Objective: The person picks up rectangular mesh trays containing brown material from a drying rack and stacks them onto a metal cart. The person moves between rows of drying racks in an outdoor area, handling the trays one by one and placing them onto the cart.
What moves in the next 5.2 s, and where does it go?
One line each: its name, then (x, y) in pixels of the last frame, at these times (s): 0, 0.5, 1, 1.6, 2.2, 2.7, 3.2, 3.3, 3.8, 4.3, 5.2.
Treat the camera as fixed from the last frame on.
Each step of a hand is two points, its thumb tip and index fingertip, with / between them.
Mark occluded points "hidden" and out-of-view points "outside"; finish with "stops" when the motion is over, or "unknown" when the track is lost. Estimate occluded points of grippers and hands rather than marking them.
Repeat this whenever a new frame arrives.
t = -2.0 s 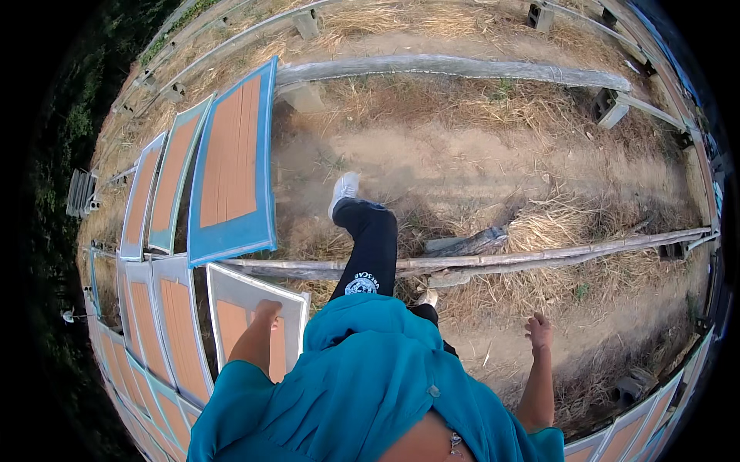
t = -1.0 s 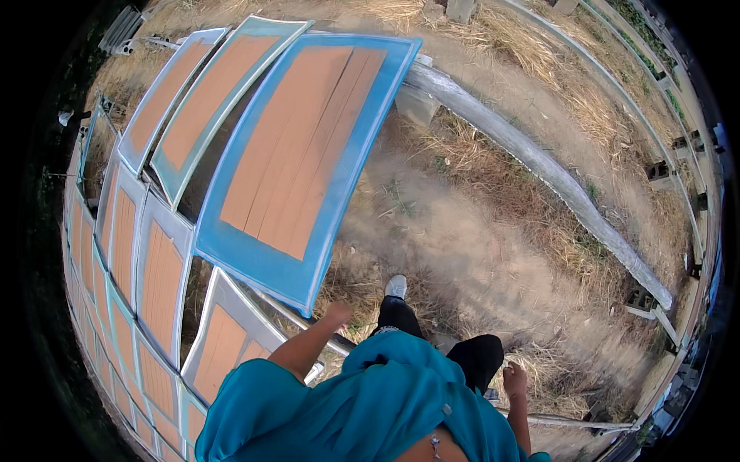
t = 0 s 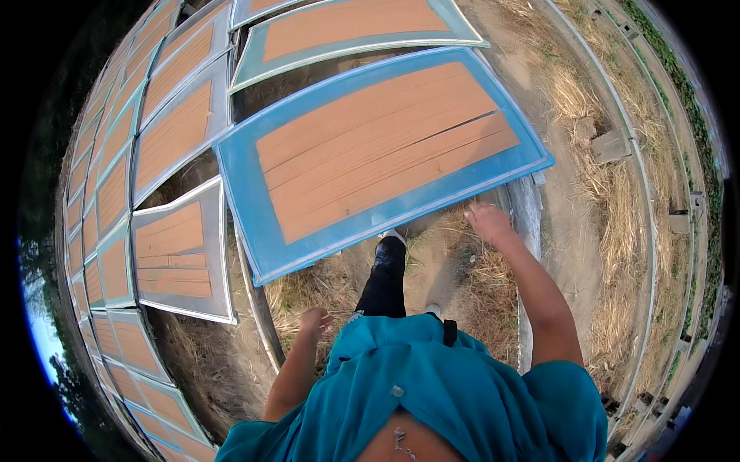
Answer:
blue mesh tray: (382, 141) (382, 141) (364, 144) (363, 149) (367, 149) (375, 151) (368, 148) (363, 146) (351, 153) (351, 154) (404, 239)
strip of brown material: (376, 173) (359, 180) (341, 179) (333, 190) (319, 198) stops
left hand: (321, 308)/(323, 310) (324, 259)/(335, 272) (320, 254)/(332, 271) (323, 257)/(339, 268) (331, 259)/(342, 263) (335, 264)/(344, 265) (304, 275)/(306, 280) (276, 279)/(268, 284) (242, 257)/(246, 274) (221, 255)/(235, 268) (269, 362)/(283, 369)
right hand: (469, 215)/(475, 209) (399, 175)/(400, 157) (403, 166)/(402, 166) (395, 171)/(395, 170) (393, 173)/(387, 168) (426, 209)/(425, 232) (432, 205)/(422, 215) (433, 203)/(424, 214) (443, 198)/(436, 208) (456, 198)/(449, 202) (518, 296)/(503, 290)

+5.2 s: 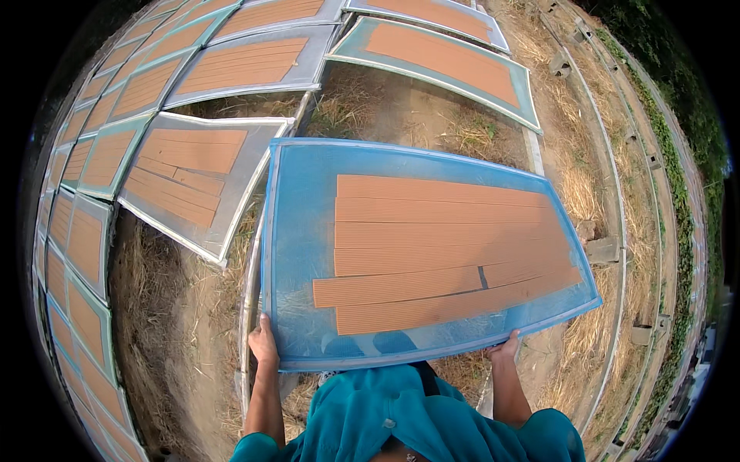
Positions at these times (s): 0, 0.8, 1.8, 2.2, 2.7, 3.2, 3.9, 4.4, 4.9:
blue mesh tray: (445, 248) (390, 291) (396, 278) stops
left hand: (263, 315)/(270, 330) (238, 331)/(244, 342) (259, 366)/(250, 356) (276, 415)/(269, 411) outside outside outside outside outside
right hand: (519, 329)/(505, 324) (457, 380)/(445, 375) (409, 382)/(409, 384) (431, 374)/(432, 373) (383, 364)/(384, 361) (262, 423)/(265, 418) (197, 413)/(198, 407) (189, 404)/(193, 401) (158, 390)/(155, 383)

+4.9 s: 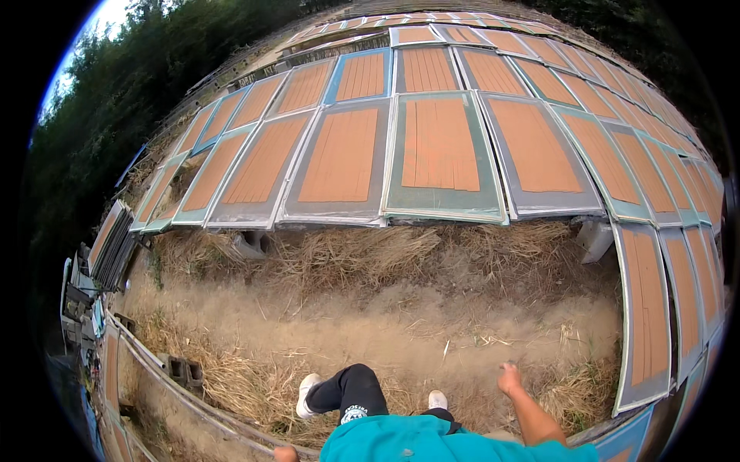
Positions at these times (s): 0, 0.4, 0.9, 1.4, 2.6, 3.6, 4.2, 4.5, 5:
gray mesh tray with cream frame: (645, 310) (645, 310) (645, 310) (645, 310) (639, 315) (660, 337) (677, 326) (682, 312) (685, 298)
left hand: (288, 445)/(286, 446) (322, 313)/(319, 309) (414, 288)/(414, 287) (498, 287)/(496, 287) (621, 297)/(616, 289) (629, 305)/(622, 314) (664, 288)/(656, 298) (666, 275)/(658, 284) (671, 257)/(668, 265)
right hand: (503, 379)/(503, 368) (440, 439)/(443, 440) (402, 450)/(403, 451) (502, 425)/(500, 424) (631, 405)/(617, 416) unknown

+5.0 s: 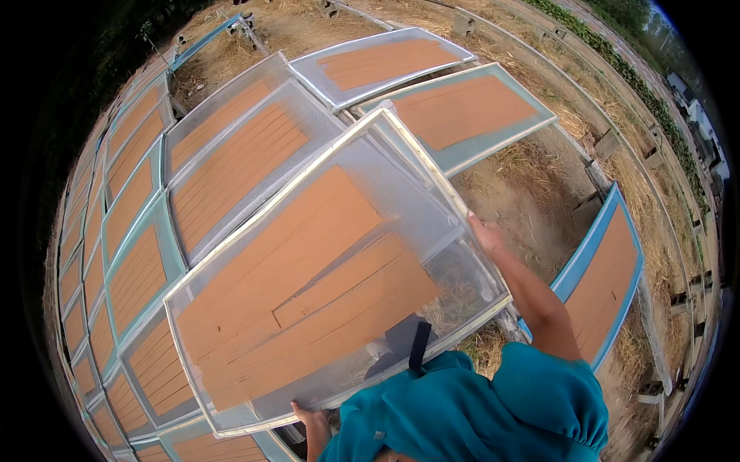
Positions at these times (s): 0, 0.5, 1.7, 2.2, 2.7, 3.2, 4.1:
gray mesh tray with cream frame: (312, 289) (302, 253) (315, 245) stops
green mesh tray: (462, 113) (462, 113) (462, 113) (462, 113) (454, 122) (477, 115) (539, 164)
left hand: (292, 400)/(303, 391) (290, 361)/(299, 359) (311, 294)/(315, 295) (331, 280)/(334, 284) (344, 251)/(343, 257) (402, 132)/(396, 147) (482, 188)/(482, 193)
right hand: (471, 214)/(472, 236) (409, 174)/(417, 194) (483, 260)/(488, 262) (457, 184)/(457, 201) (458, 178)/(447, 189) (515, 170)/(503, 181) (577, 261)/(568, 273)

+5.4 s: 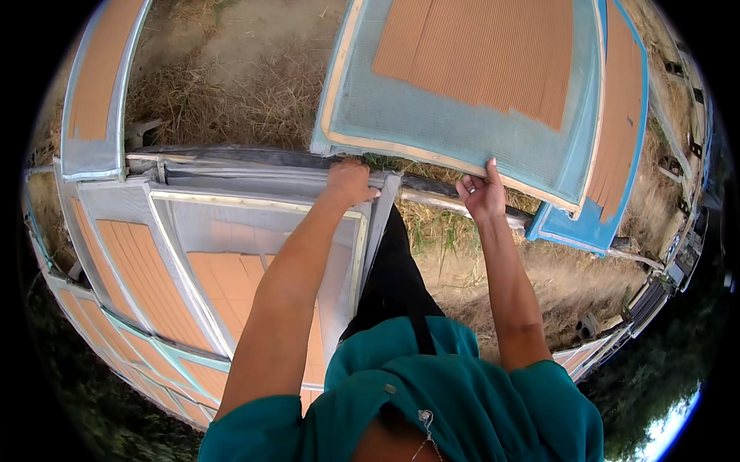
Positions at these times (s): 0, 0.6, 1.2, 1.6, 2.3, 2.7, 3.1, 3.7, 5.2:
gray mesh tray with cream frame: (249, 295) (249, 295) (249, 295) (249, 295) (275, 330) (279, 342) (279, 345) (276, 319) (256, 334)
green mesh tray: (468, 58) (454, 47) (469, 27) (469, 27) (469, 27) (469, 27) (469, 27) (469, 27) hidden
gray mesh tray with gray frame: (260, 283) (260, 283) (260, 283) (260, 283) (260, 283) (260, 283) (260, 283) (260, 283) (267, 312)
left hand: (376, 193)/(362, 173) (363, 215)/(351, 189) (361, 186)/(354, 168) (321, 247)/(311, 230) (355, 351)/(359, 349) (358, 359)/(369, 350) (353, 367)/(361, 355) (345, 342)/(348, 332) (351, 374)/(353, 357)
right hand: (494, 161)/(479, 165) (436, 182)/(425, 187) (440, 193)/(434, 197) (428, 225)/(430, 227) (286, 262)/(290, 254) (225, 332)/(209, 329) (221, 339)/(212, 324) (200, 305)/(196, 290) (182, 323)/(181, 306)

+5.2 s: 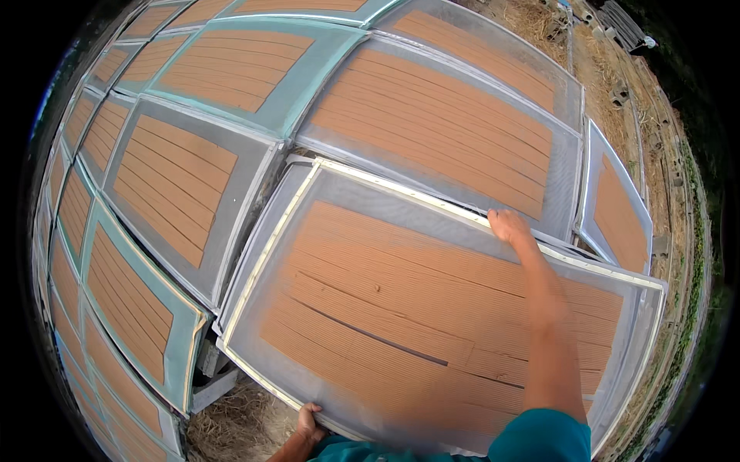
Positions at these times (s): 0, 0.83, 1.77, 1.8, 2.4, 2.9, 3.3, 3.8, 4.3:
gray mesh tray with cream frame: (439, 318) (351, 300) (176, 317) (177, 315) (192, 318) (180, 331) (183, 338) (182, 306) (182, 306)
gray mesh tray with gray frame: (425, 314) (333, 291) (183, 321) (184, 319) (201, 324) (190, 328) (192, 336) (198, 302) (198, 302)
left hand: (321, 407)/(334, 401) (325, 420)/(333, 404) (227, 420)/(232, 408) (226, 417)/(231, 406) (230, 398)/(235, 390) (223, 410)/(227, 404) (217, 414)/(224, 409) (222, 414)/(230, 412) (212, 350)/(220, 348)
right hand: (495, 211)/(500, 220) (377, 135)/(406, 140) (105, 266)/(117, 255) (107, 267)/(119, 256) (131, 263)/(135, 252) (115, 284)/(122, 269) (123, 291)/(123, 280) (253, 315)/(261, 305) (385, 391)/(394, 388)

